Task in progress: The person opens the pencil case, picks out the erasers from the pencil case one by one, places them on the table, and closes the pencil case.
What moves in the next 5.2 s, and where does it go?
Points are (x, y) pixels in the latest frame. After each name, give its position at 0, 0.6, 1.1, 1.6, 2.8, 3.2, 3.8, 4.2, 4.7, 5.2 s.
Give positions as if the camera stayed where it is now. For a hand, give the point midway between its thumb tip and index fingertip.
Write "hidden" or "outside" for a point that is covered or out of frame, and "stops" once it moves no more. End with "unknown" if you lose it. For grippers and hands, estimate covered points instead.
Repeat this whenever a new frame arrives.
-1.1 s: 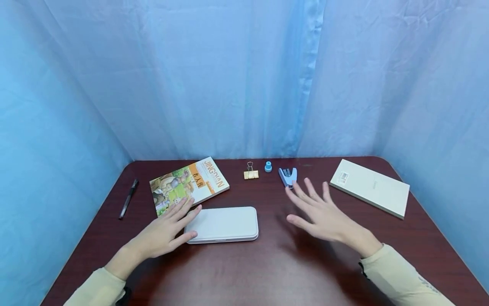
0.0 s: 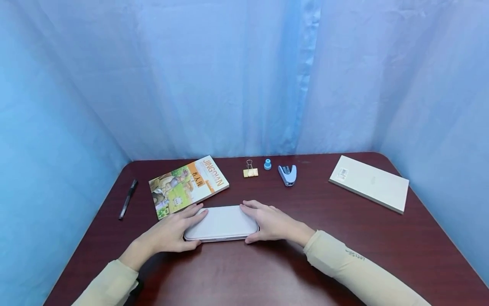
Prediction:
left hand: (209, 224) (209, 224) (209, 224) (208, 224) (209, 223) (206, 219) (197, 211) stops
right hand: (246, 221) (247, 221) (247, 221) (247, 220) (247, 217) (249, 207) (255, 185) (259, 189) (261, 200) (263, 200)

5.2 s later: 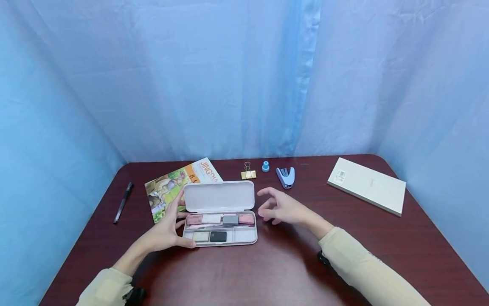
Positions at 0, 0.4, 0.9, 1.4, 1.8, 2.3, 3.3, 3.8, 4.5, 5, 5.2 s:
pink eraser: (246, 218) (246, 218) (246, 218) (245, 218) (246, 219) (246, 220) (256, 205) (285, 196) (288, 202) stops
right hand: (262, 203) (254, 207) (247, 215) (247, 219) (247, 220) (244, 220) (257, 207) (285, 198) (288, 202) (287, 201) (280, 199)

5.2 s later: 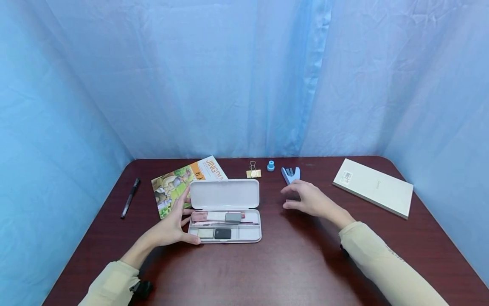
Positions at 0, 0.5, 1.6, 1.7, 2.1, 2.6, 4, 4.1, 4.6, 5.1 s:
gray eraser: (233, 218) (233, 218) (233, 217) (233, 217) (233, 219) (232, 219) (250, 214) (254, 213) (263, 210) (286, 203)
right hand: (285, 199) (247, 205) (235, 218) (236, 218) (237, 220) (236, 219) (256, 212) (260, 211) (270, 209) (292, 202)

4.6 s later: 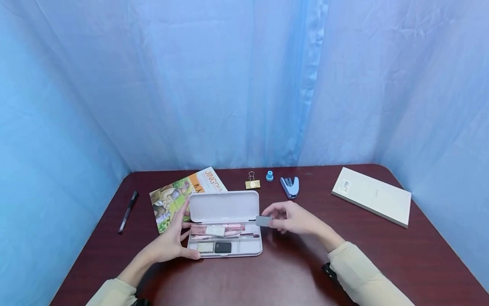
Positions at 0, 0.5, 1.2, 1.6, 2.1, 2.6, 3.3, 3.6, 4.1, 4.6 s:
gray eraser: (264, 221) (286, 213) (314, 212) stops
right hand: (270, 219) (293, 212) (319, 209) (316, 210) (315, 202) (273, 203) (228, 227) (227, 230) stops

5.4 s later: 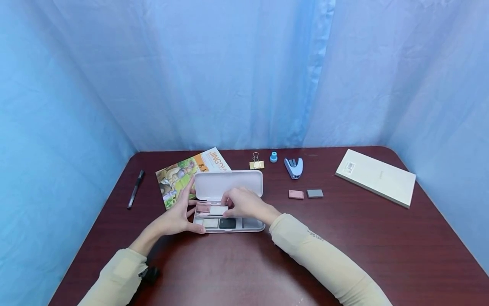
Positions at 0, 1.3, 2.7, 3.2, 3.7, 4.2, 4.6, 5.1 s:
white eraser: (219, 210) (242, 207) (332, 191) (336, 194) stops
right hand: (228, 211) (250, 208) (337, 189) (342, 190) (341, 190) (338, 194) (336, 189) (299, 186)

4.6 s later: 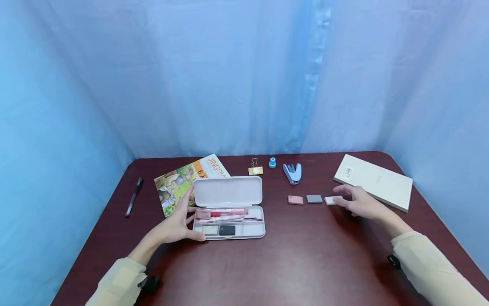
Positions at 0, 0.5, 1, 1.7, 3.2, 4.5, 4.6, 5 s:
pink eraser: (203, 214) (203, 214) (203, 214) (203, 214) (203, 212) (245, 195) (253, 195) (283, 206)
right hand: (335, 194) (299, 190) (252, 199) (215, 209) (209, 216) (250, 195) (258, 194) (289, 204)

